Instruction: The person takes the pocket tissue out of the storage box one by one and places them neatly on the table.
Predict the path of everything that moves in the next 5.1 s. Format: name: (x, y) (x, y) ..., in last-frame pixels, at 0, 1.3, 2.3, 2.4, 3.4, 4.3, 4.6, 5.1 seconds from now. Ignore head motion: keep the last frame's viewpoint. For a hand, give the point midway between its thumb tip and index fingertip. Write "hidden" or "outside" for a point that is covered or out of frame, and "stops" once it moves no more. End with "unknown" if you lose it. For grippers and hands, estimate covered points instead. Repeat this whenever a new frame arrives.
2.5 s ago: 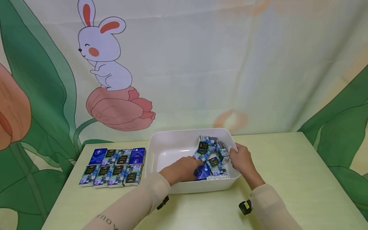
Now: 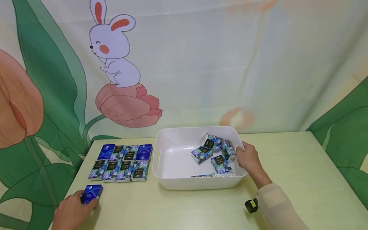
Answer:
floral tissue pack with black label: (202, 176) (202, 176) hidden hidden (188, 157) (110, 183) (108, 188) (107, 190)
left hand: (96, 189) (192, 156) (199, 173) (196, 173) (185, 154) (116, 176) (110, 184) (130, 166)

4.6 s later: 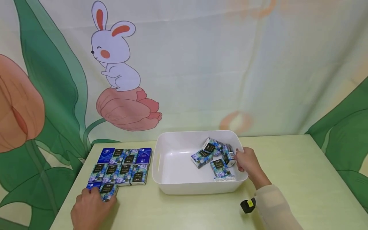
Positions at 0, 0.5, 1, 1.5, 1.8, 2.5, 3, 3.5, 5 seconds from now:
floral tissue pack with black label: (202, 158) (202, 158) (202, 158) (202, 158) (202, 157) (203, 158) (201, 159) (174, 154) hidden
left hand: (109, 188) (130, 169) (165, 150) (186, 150) (193, 151) (193, 157) (193, 159) (171, 151) (138, 171)

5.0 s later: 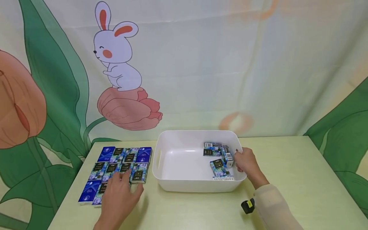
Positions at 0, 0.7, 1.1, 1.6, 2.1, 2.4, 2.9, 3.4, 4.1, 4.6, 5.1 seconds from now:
floral tissue pack with black label: (223, 178) (223, 178) (223, 178) (224, 180) (225, 176) (215, 164) (174, 159) (134, 184) (138, 190) (135, 191) (135, 191)
left hand: (138, 170) (194, 152) (206, 162) (211, 175) (212, 171) (206, 160) (170, 155) (135, 176) (142, 178) (183, 156) (208, 163)

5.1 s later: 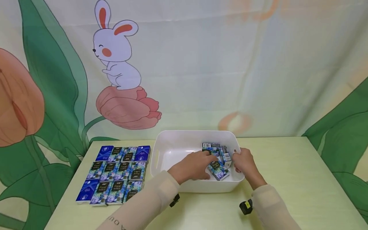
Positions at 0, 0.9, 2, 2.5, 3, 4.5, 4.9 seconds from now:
floral tissue pack with black label: (218, 170) (221, 173) (123, 180) (99, 196) (77, 210) (74, 214) (74, 214)
left hand: (206, 163) (210, 167) (127, 175) unknown

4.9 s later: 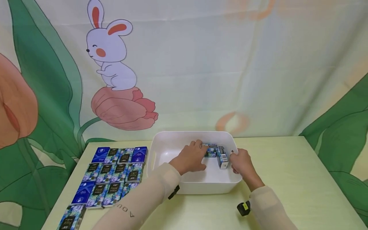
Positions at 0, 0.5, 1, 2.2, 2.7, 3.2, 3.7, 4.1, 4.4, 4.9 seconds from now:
floral tissue pack with black label: (209, 150) (202, 150) (202, 162) (111, 184) (101, 201) (93, 217) (89, 220) stops
left hand: (200, 152) (198, 151) (194, 160) (119, 174) unknown

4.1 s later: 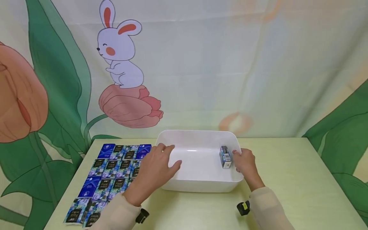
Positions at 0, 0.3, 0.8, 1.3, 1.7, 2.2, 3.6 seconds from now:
floral tissue pack with black label: (225, 157) (225, 157) (225, 157) (225, 154) (229, 158) (230, 168) hidden
left hand: (174, 150) (191, 147) (208, 146) (216, 156) (223, 155) (217, 164) unknown

